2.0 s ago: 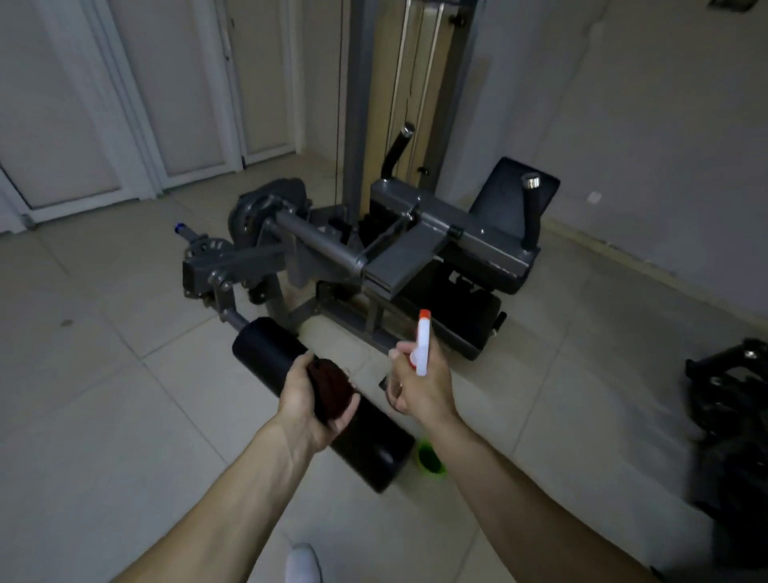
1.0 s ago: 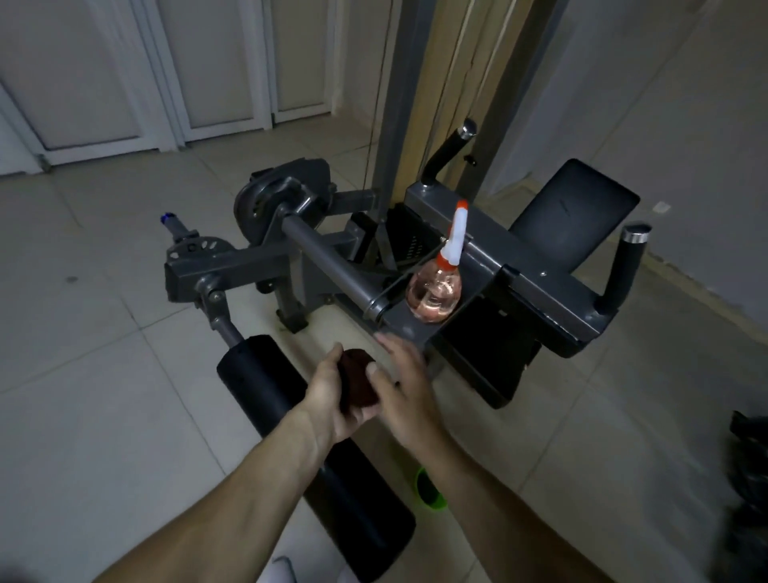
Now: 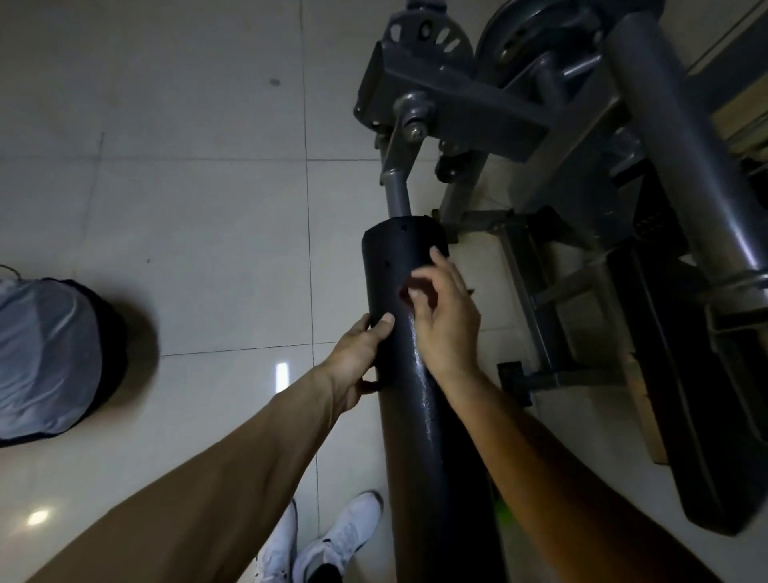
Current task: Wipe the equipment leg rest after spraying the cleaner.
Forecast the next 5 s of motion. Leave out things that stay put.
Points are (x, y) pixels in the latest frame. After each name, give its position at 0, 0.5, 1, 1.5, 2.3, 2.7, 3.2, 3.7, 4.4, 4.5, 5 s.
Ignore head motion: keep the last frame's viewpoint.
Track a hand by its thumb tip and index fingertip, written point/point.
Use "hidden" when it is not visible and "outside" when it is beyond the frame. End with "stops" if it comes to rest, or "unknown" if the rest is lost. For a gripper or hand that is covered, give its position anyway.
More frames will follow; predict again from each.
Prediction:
dark red cloth: (418, 290) (415, 274) (388, 218) (380, 235) (422, 314) (439, 344) (447, 336) (469, 509) (449, 519) (450, 557) (449, 389)
black cylindrical leg rest pad: (426, 403) (428, 389) (425, 391) (425, 394) (430, 407) (430, 417) (424, 415) (421, 386) (424, 388) (424, 388) (417, 393)
left hand: (395, 314)/(383, 314) (434, 355)/(400, 320) (437, 354)/(397, 319) (445, 351)/(389, 315) (420, 381)/(395, 336) (420, 378)/(400, 338) (420, 376)/(383, 353) (441, 425)/(405, 398) (441, 425)/(407, 404) (444, 425)/(409, 406) (415, 383)/(405, 398)
right hand: (415, 291)/(411, 272) (418, 282)/(411, 259) (390, 224)/(386, 205) (384, 244)/(379, 227) (421, 323)/(417, 301) (435, 347)/(434, 324) (442, 340)/(446, 318) (461, 507)/(464, 487) (449, 535)/(451, 498) (449, 574)/(447, 539) (443, 394)/(447, 373)

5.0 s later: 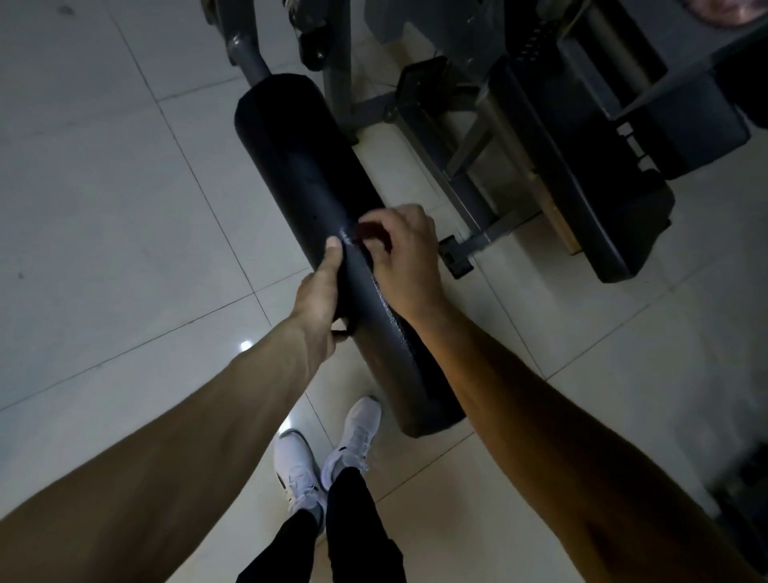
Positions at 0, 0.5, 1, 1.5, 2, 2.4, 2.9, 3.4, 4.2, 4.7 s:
dark red cloth: (373, 233) (371, 247) (329, 177) (280, 99) (266, 100) (268, 104) (299, 132) (390, 282) (409, 305) (439, 383)
black cylindrical leg rest pad: (348, 252) (350, 261) (357, 264) (357, 250) (356, 249) (358, 253) (363, 265) (360, 264) (348, 251) (357, 251)
left hand: (338, 237)/(342, 268) (314, 195)/(309, 215) (314, 196)/(307, 210) (316, 191)/(301, 206) (321, 186)/(296, 205) (318, 186)/(298, 202) (321, 224)/(312, 225) (332, 241)/(329, 252) (373, 283)/(340, 284) (373, 281)/(348, 285)
right hand: (370, 240)/(367, 219) (361, 251)/(361, 233) (320, 184)/(313, 162) (281, 108)/(267, 91) (269, 107)/(256, 91) (271, 112)/(257, 94) (301, 136)/(286, 116) (379, 289)/(375, 273) (407, 311)/(405, 291) (441, 397)/(430, 373)

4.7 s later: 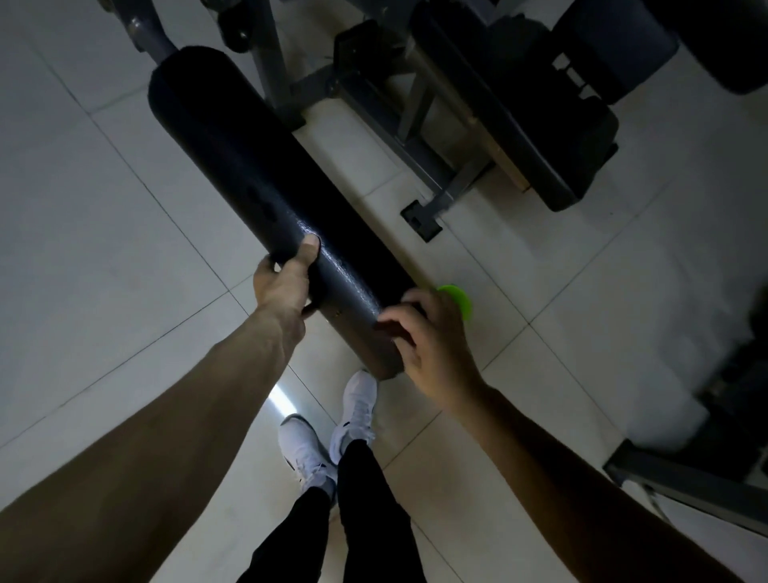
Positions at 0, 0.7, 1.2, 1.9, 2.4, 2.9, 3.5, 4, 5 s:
clear pink spray bottle with white and orange nozzle: outside outside outside outside outside outside outside outside (292, 178)
dark red cloth: (396, 325) (343, 240) (274, 171) (218, 74) (207, 62) (357, 246) (453, 277) outside (7, 0)
black cylindrical leg rest pad: (294, 213) (292, 215) (306, 236) (313, 232) (314, 231) (300, 219) (298, 215) (314, 232) (314, 232)
left hand: (314, 238)/(295, 249) (267, 222)/(280, 245) (226, 152)/(240, 185) (227, 149)/(230, 173) (224, 144)/(226, 169) (315, 238)/(318, 265) (324, 224)/(308, 266) outside outside
right hand: (401, 337)/(386, 316) (338, 246)/(334, 225) (269, 175)/(265, 160) (212, 78)/(202, 63) (206, 70)/(191, 54) (350, 252)/(342, 242) (442, 278)/(433, 258) outside (183, 12)/outside

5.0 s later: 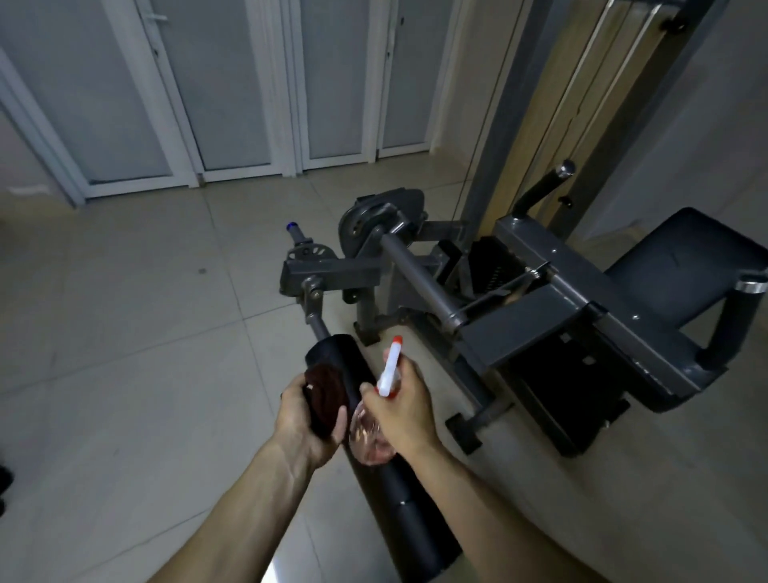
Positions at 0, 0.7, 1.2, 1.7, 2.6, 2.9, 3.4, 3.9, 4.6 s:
clear pink spray bottle with white and orange nozzle: (376, 421) (282, 525) outside outside (525, 319) (514, 300) (522, 316) stops
dark red cloth: (324, 398) (202, 477) (236, 528) (328, 556) (459, 350) (450, 343) (419, 359) (358, 397) (323, 340)
black cylindrical leg rest pad: (384, 463) (384, 463) (384, 463) (384, 463) (384, 463) (384, 463) (384, 463) (384, 463) (372, 437)
left hand: (324, 372)/(341, 376) (209, 448)/(227, 453) (245, 501)/(263, 511) (337, 529)/(353, 548) (461, 311)/(476, 333) (448, 307)/(462, 326) (408, 337)/(432, 352) (331, 405)/(320, 402) (366, 412)/(321, 385)
right hand: (363, 390)/(383, 356) (247, 477)/(276, 465) (275, 547)/(290, 549) outside (549, 284)/(549, 283) (529, 260)/(540, 251) (421, 366)/(427, 328) (357, 403)/(359, 380) (328, 345)/(324, 335)

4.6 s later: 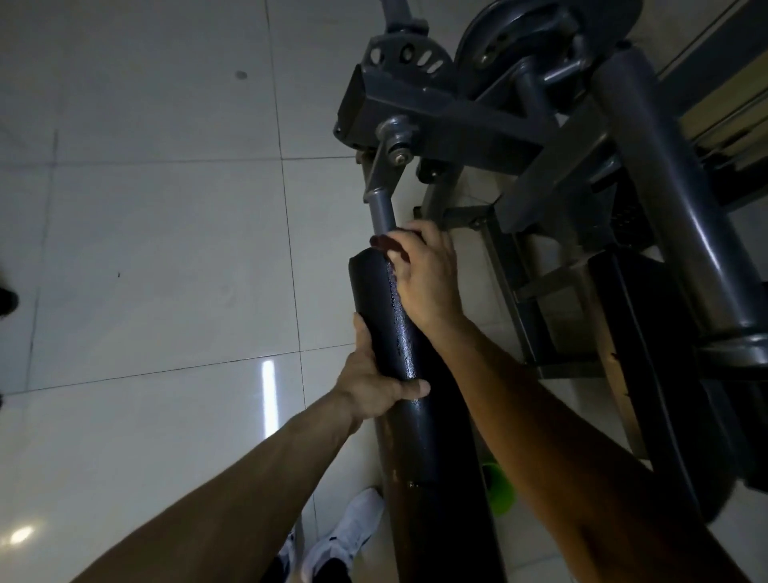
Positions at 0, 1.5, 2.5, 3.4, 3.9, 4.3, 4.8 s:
dark red cloth: (388, 244) (466, 510) (441, 475) outside outside outside (430, 403)
left hand: (429, 394)/(365, 313) (403, 408)/(400, 405) (405, 425)/(402, 441) (448, 491)/(414, 472) (454, 491)/(418, 477) (458, 488)/(413, 473) (381, 379)/(376, 389)
right hand: (394, 255)/(393, 237) (464, 528)/(454, 493) (437, 492)/(432, 459) outside outside outside (431, 412)/(434, 393)

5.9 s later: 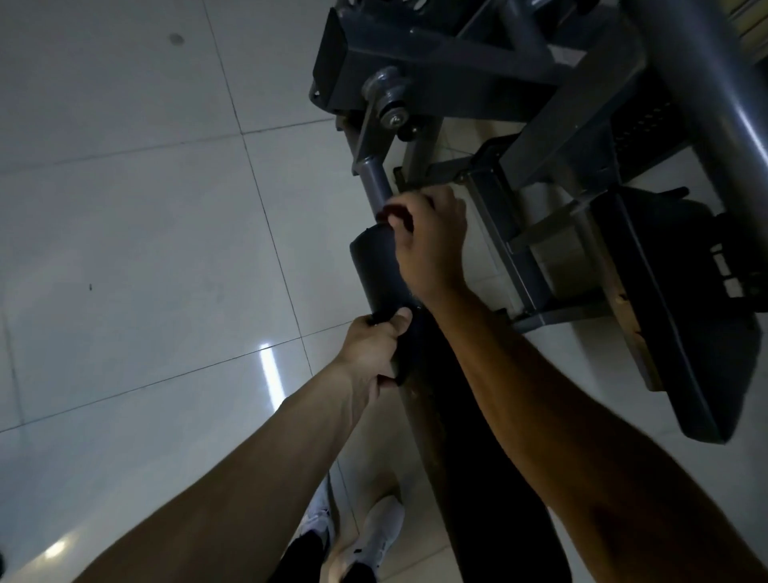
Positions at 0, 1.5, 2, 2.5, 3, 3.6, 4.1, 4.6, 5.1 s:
dark red cloth: (395, 216) (462, 382) (460, 374) (521, 518) outside (511, 545) (522, 518) (475, 431) (426, 266)
black cylindrical leg rest pad: (454, 409) (453, 417) (450, 413) (460, 417) (467, 419) (456, 412) (452, 402) (441, 398) (445, 405)
left hand: (408, 311)/(396, 319) (442, 406)/(423, 389) (447, 440)/(412, 425) (485, 473)/(460, 458) (488, 469)/(460, 462) (482, 466)/(446, 453) (441, 400)/(432, 399) (401, 329)/(401, 342) (401, 313)/(399, 324)
right hand: (396, 222)/(398, 205) (453, 390)/(451, 372) (464, 380)/(461, 359) (519, 523)/(514, 506) outside (515, 562)/(500, 540) (505, 527)/(506, 517) (464, 433)/(469, 418) (420, 269)/(424, 252)

